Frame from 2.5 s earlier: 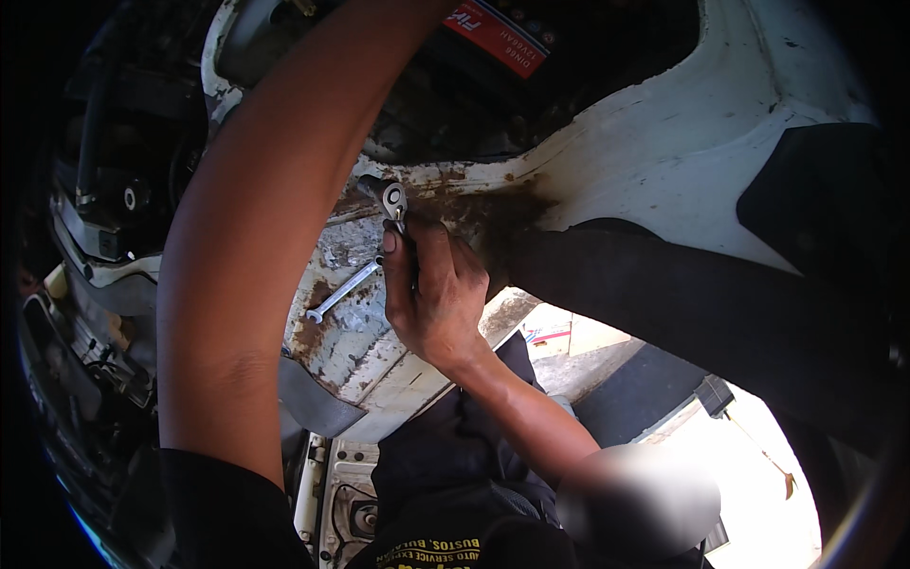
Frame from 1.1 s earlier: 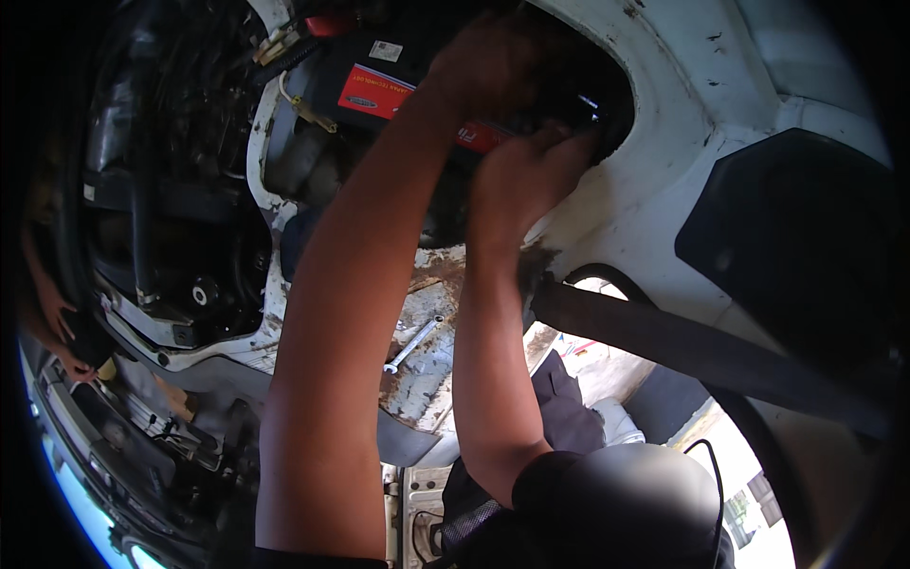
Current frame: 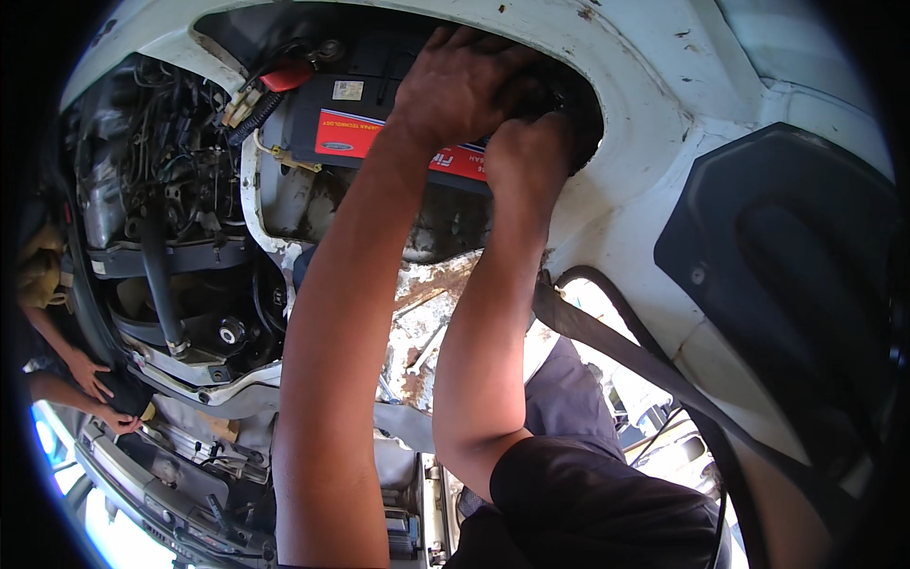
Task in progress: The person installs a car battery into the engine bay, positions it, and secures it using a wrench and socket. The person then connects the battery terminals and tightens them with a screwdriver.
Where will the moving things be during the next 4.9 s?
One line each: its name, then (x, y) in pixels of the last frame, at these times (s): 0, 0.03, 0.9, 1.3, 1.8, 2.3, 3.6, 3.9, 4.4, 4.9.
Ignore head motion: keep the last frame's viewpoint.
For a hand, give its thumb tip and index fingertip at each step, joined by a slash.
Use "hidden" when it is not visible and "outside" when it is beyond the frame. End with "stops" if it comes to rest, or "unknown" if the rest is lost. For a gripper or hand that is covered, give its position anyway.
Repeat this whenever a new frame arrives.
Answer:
ratchet wrench with blue and black handle: (560, 105) (566, 107) (564, 106) (554, 113) (562, 122) (546, 131) (581, 109) (561, 130) (571, 118) (548, 136)
left hand: (528, 93)/(535, 57) (531, 94)/(538, 58) (544, 102)/(544, 62) (534, 95)/(532, 60) (530, 90)/(520, 60) (524, 93)/(509, 67) (530, 97)/(519, 65) (540, 95)/(528, 65) (533, 92)/(532, 61) (542, 94)/(544, 64)
right hand: (515, 118)/(523, 94) (520, 120)/(532, 93) (518, 122)/(554, 77) (505, 150)/(570, 108) (523, 147)/(576, 116) (535, 131)/(544, 113) (574, 94)/(525, 90) (553, 126)/(562, 112) (564, 104)/(536, 97) (539, 144)/(554, 117)

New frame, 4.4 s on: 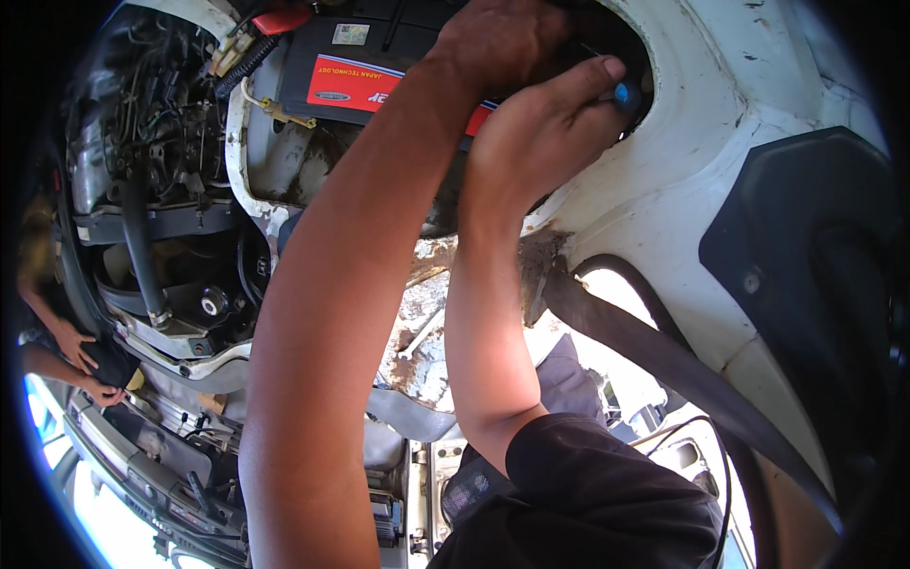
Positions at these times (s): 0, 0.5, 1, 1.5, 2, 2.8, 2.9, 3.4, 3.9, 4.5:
ratchet wrench with blue and black handle: (617, 85) (588, 102) (622, 104) (639, 84) (598, 100) (589, 108) (592, 109) (590, 104) (593, 102) (596, 99)
left hand: (569, 58)/(570, 26) (580, 60)/(583, 30) (572, 61)/(570, 29) (573, 58)/(576, 31) (587, 62)/(588, 29) (593, 62)/(594, 28) (590, 60)/(592, 25) (590, 59)/(586, 27) (573, 66)/(566, 34) (581, 63)/(576, 24)
right hand: (613, 65)/(576, 60) (580, 107)/(594, 84) (617, 78)/(609, 64) (630, 56)/(606, 44) (598, 94)/(601, 75) (596, 118)/(592, 87) (594, 111)/(597, 84) (588, 99)/(594, 79) stops

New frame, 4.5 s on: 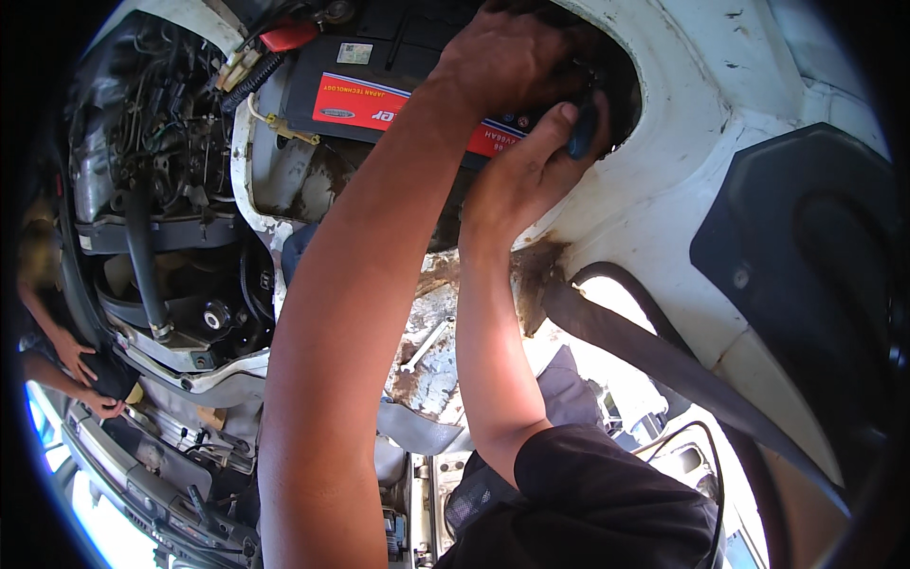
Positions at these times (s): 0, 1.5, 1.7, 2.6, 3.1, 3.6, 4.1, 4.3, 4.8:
ratchet wrench with blue and black handle: (586, 114) (605, 106) (579, 123) (601, 99) (578, 120) (604, 86) (577, 132) (592, 120) (602, 94)
left hand: (571, 79)/(567, 42) (560, 78)/(544, 48) (563, 80)/(545, 48) (564, 80)/(559, 42) (565, 80)/(553, 43) (565, 77)/(552, 46) (568, 78)/(553, 47) (574, 81)/(556, 47) (565, 79)/(543, 46)
right hand: (584, 113)/(586, 92) (589, 85)/(592, 80) (536, 123)/(576, 107) (600, 110)/(572, 96) (567, 147)/(569, 126) (632, 105)/(575, 67) (547, 163)/(538, 143) (547, 132)/(548, 111) (641, 123)/(572, 78)

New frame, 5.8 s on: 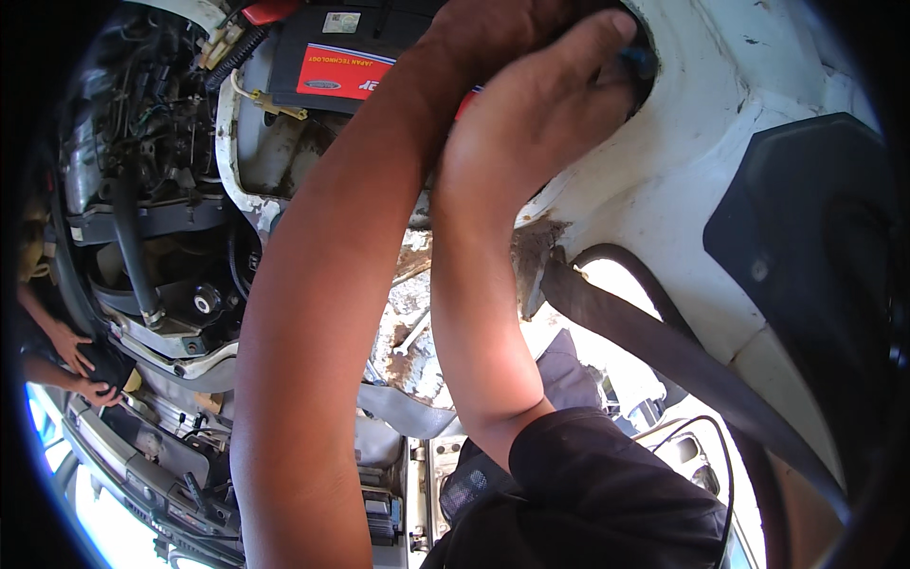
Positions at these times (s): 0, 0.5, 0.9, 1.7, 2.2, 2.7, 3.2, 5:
ratchet wrench with blue and black handle: (634, 60) (590, 92) (608, 72) (584, 96) (588, 50) (584, 97) (597, 49) (624, 66)
left hand: (559, 44)/(553, 10) (579, 57)/(575, 10) (575, 54)/(572, 10) (578, 59)/(576, 13) (570, 44)/(560, 10) (576, 54)/(563, 18) (565, 49)/(559, 19) (561, 50)/(543, 21)
right hand: (660, 62)/(596, 9) (598, 129)/(569, 102) (610, 89)/(559, 72) (578, 131)/(561, 97) (646, 73)/(576, 37) (589, 126)/(562, 100) (644, 64)/(564, 29) (649, 65)/(563, 41)

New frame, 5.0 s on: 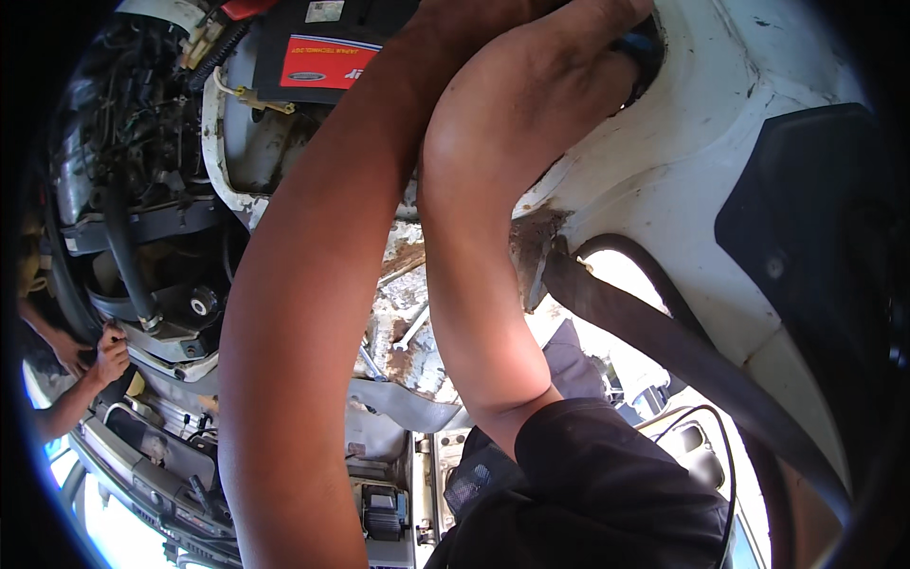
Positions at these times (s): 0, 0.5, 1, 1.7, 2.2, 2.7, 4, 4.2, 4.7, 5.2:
ratchet wrench with blue and black handle: (637, 46) (587, 85) (644, 47) (576, 82) (610, 52) (608, 72) (579, 86) (592, 81) (618, 51) (598, 73)
left hand: (566, 31)/(546, 1) (583, 39)/(567, 3) (584, 37)/(559, 3) (578, 37)/(553, 3) (593, 41)/(593, 10) (589, 34)/(577, 2) (581, 35)/(566, 2) stops
right hand: (665, 45)/(570, 19) (582, 126)/(567, 98) (650, 33)/(577, 4) (586, 119)/(551, 84) (635, 73)/(565, 47) (615, 98)/(583, 67) (578, 119)/(576, 93) (601, 115)/(564, 79) (662, 77)/(608, 47) (597, 93)/(563, 70)

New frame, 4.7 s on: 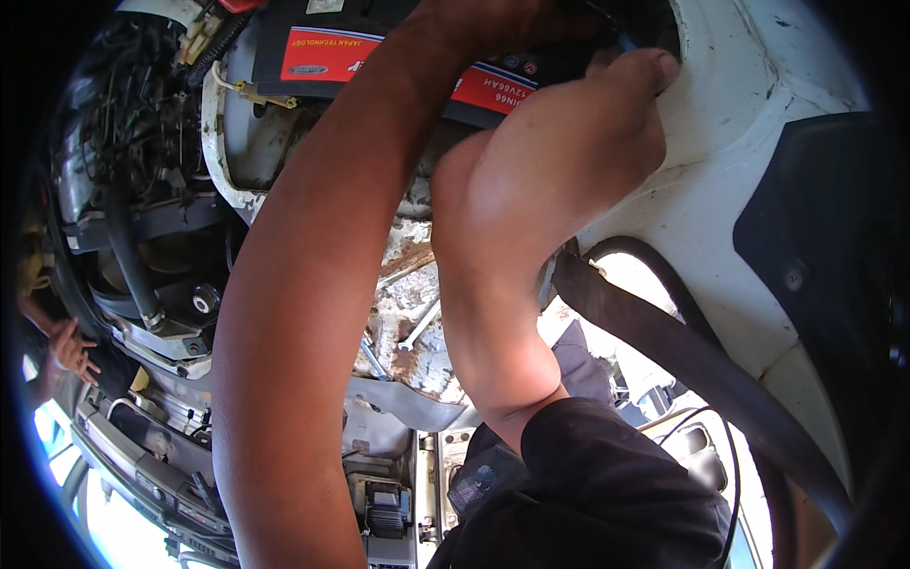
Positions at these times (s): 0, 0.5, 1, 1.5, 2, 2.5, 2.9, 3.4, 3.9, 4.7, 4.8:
ratchet wrench with blue and black handle: (623, 41) (600, 65) (583, 79) (587, 82) (587, 73) (617, 54) (608, 75) (600, 83) (588, 112) (449, 205) (439, 212)
left hand: (581, 26)/outside (584, 28)/outside (585, 25)/outside (582, 24)/outside (576, 23)/outside (590, 22)/outside (577, 28)/outside (574, 33)/outside outside outside outside
right hand: (672, 69)/(611, 38) (601, 87)/(563, 63) (556, 82)/(573, 66) (564, 98)/(592, 70) (580, 91)/(563, 65) (631, 62)/(562, 43) (604, 41)/(587, 26) (593, 57)/(599, 49) (592, 118)/(591, 77) (471, 273)/(476, 239) (458, 289)/(469, 247)

